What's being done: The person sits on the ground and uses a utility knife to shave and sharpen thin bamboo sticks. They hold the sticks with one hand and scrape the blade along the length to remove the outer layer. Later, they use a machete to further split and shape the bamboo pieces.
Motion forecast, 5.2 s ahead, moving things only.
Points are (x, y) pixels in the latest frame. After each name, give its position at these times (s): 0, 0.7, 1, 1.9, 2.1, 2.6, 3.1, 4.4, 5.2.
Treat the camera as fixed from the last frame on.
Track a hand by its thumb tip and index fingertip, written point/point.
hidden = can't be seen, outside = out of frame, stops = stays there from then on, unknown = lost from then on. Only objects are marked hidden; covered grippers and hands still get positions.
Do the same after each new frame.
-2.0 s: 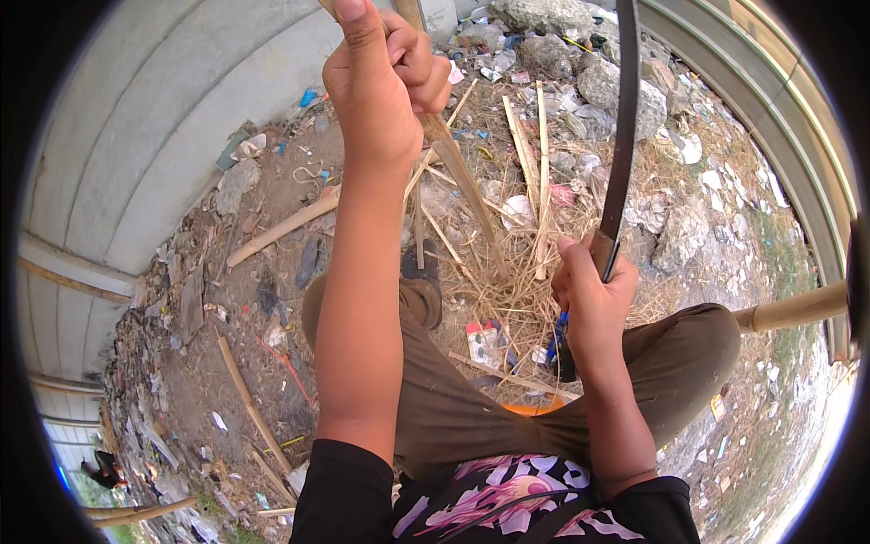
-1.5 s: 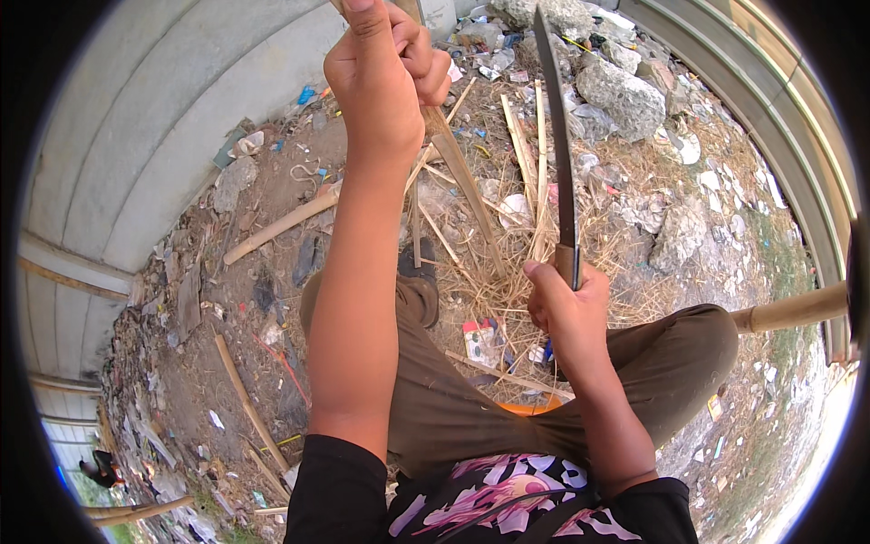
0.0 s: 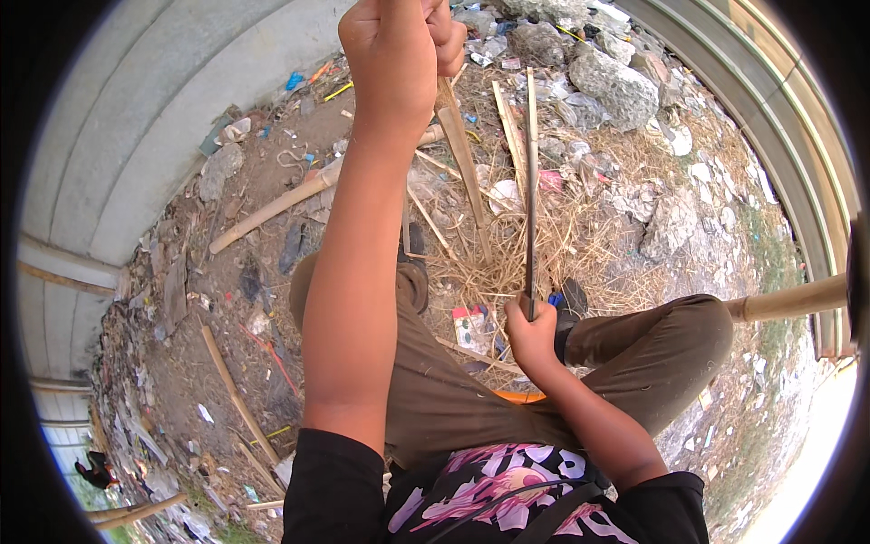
long bamboo strip: (453, 125) (444, 126) (433, 126) (574, 266) (716, 462) hidden (635, 336) hidden hidden
machete with wooden handle: (530, 245) (500, 302) (499, 283) (786, 327) (521, 258) (542, 274) (521, 277) (807, 361) (838, 354)
left hand: outside/(408, 26) outside/(402, 27) outside/(382, 37) unknown
right hand: (514, 309)/(517, 320) (494, 323)/(502, 331) (493, 313)/(504, 318) (662, 407)/(591, 408) (546, 361)/(535, 413) (561, 371)/(551, 425) (550, 344)/(545, 399) (691, 492)/(619, 483) (743, 506)/(659, 488)

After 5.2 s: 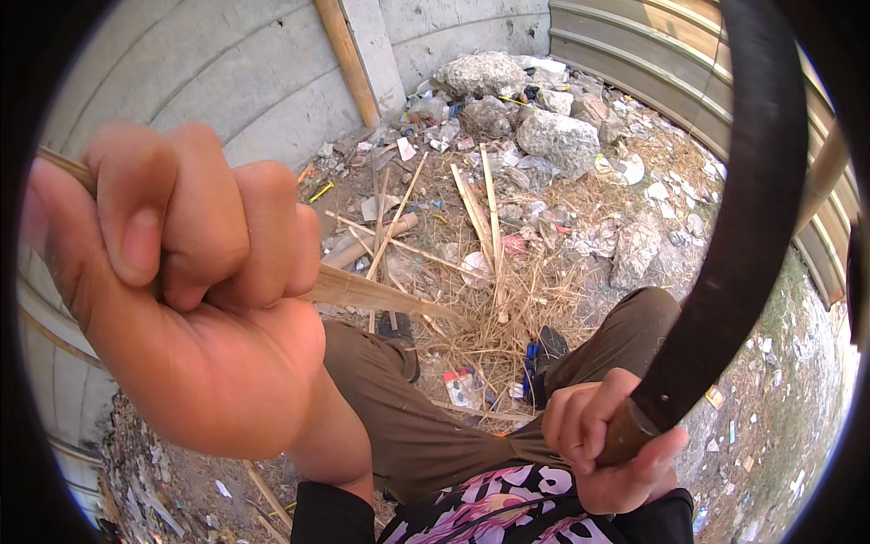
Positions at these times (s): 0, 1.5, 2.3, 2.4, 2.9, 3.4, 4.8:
long bamboo strip: (340, 287) (371, 282) (341, 246) (332, 246) (314, 236) (306, 229) (298, 213)
machete with wooden handle: (734, 272) (738, 356) (441, 293) (504, 251) (644, 248) (471, 243) (438, 291)
left hand: (60, 178)/(133, 266) (113, 178)/(133, 262) unknown
right hand: (669, 444)/(582, 450) (617, 430)/(544, 452) (490, 394)/(499, 433) (524, 410)/(515, 438) (548, 423)/(527, 436) (496, 375)/(497, 417) (465, 348)/(478, 389)

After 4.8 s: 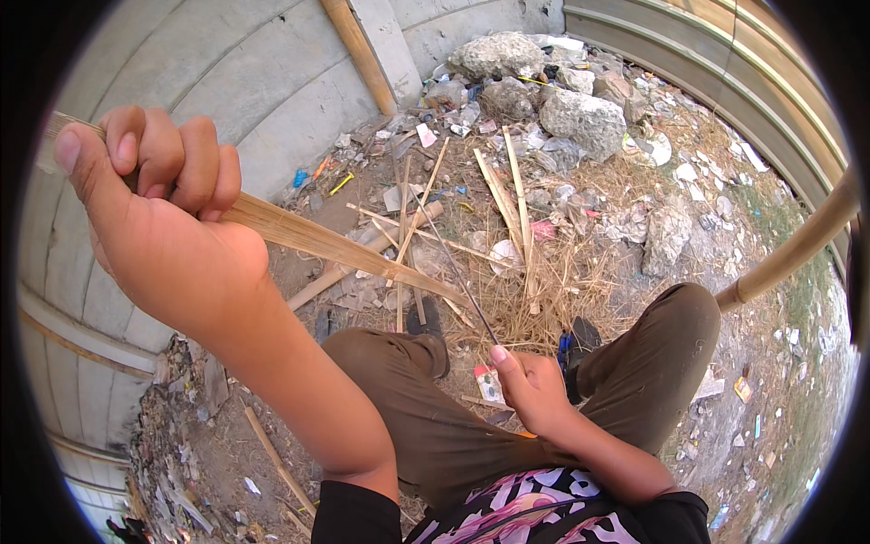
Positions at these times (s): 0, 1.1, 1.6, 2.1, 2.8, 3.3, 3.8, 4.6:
long bamboo strip: (299, 233) (323, 308) (300, 325) (289, 345) (328, 518) (404, 445) (442, 316) (465, 261)
machete with wooden handle: (469, 292) (491, 291) (493, 303) stops
blue utility knife: (563, 351) (563, 351) (563, 351) (563, 351) (424, 386) (472, 242) (456, 284) (485, 357)
left hand: (76, 121)/(135, 161) (86, 285)/(99, 317) (84, 331)/(103, 360) (69, 392)/(104, 396) unknown
right hand: (499, 352)/(512, 393) (494, 323)/(508, 344) (554, 354)/(553, 345) (560, 355)/(559, 347) (422, 378)/(433, 390) (449, 240)/(466, 255) (441, 293)/(453, 301) (499, 356)/(538, 332)

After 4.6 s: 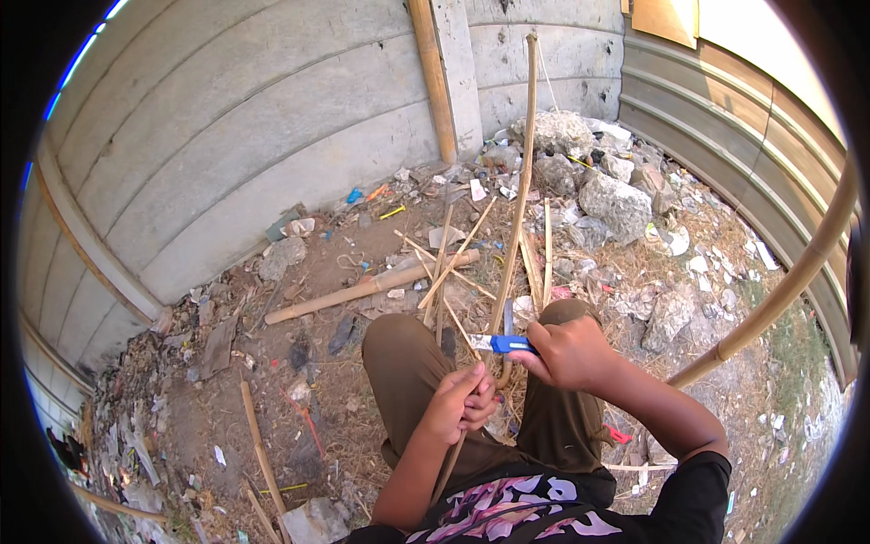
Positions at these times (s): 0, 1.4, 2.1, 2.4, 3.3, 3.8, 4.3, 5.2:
long bamboo strip: (506, 279) (485, 269) (557, 269) (608, 285) (541, 286) (525, 275) (536, 287) (550, 288)
blue utility knife: (510, 345) (502, 311) (605, 144) (695, 119) (540, 351) (518, 371) (589, 197) (543, 351)
left hand: (478, 364)/(480, 390) (460, 363)/(467, 388) (500, 389)/(500, 415) (505, 428)/(498, 453) (495, 395)/(495, 418) (485, 392)/(487, 415) (497, 405)/(496, 428) (492, 399)/(490, 426)
right hand: (517, 354)/(549, 344) (505, 324)/(538, 310) (607, 150)/(628, 167) (699, 118)/(705, 141) (536, 367)/(564, 363) (522, 378)/(552, 359) (598, 209)/(612, 229) (537, 364)/(564, 361)

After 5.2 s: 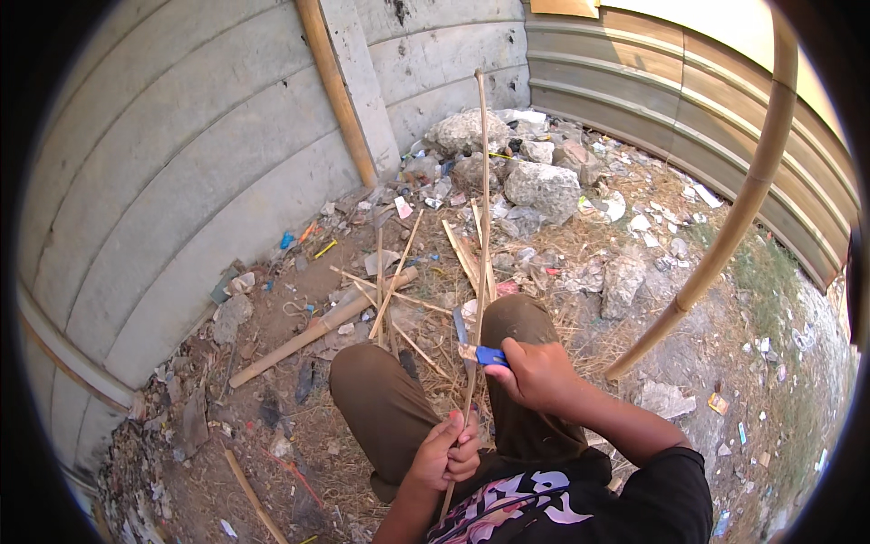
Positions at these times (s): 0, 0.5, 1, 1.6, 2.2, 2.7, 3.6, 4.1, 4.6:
long bamboo strip: (481, 292) (458, 299) (449, 292) (481, 295) (476, 301) (509, 297) (477, 306) (458, 303) (468, 306)
blue utility knife: (489, 356) (471, 403) (468, 324) (502, 360) (496, 289) (534, 235) (484, 407) (479, 323) (495, 313)
left hand: (453, 415)/(459, 442) (440, 416)/(446, 442) (441, 417)/(448, 442) (454, 424)/(461, 450) (453, 421)/(461, 447) (469, 433)/(473, 457) (457, 425)/(465, 447) stops
right hand: (487, 370)/(514, 359) (475, 417)/(505, 401) (471, 323)/(502, 314) (501, 368)/(524, 365) (494, 302)/(526, 298) (537, 236)/(558, 241) (486, 411)/(515, 404) (478, 327)/(511, 320) (477, 301)/(500, 318)

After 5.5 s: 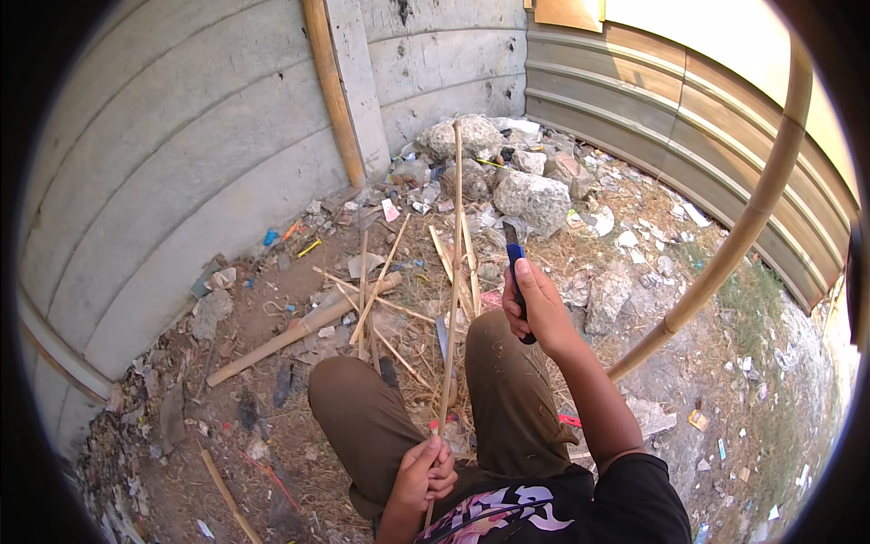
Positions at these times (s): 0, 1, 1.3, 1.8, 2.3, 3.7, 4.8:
long bamboo strip: hidden (473, 316) (470, 322) (471, 326) (482, 331) (487, 328) (483, 297)
blue utility knife: (518, 272) (494, 272) (483, 310) (482, 322) (500, 313) (493, 375) (542, 291)
right hand: (518, 260)/(510, 291) (500, 274)/(510, 299) (498, 298)/(505, 320) (494, 313)/(501, 324) (509, 313)/(516, 326) (500, 376)/(515, 386) (543, 277)/(529, 306)

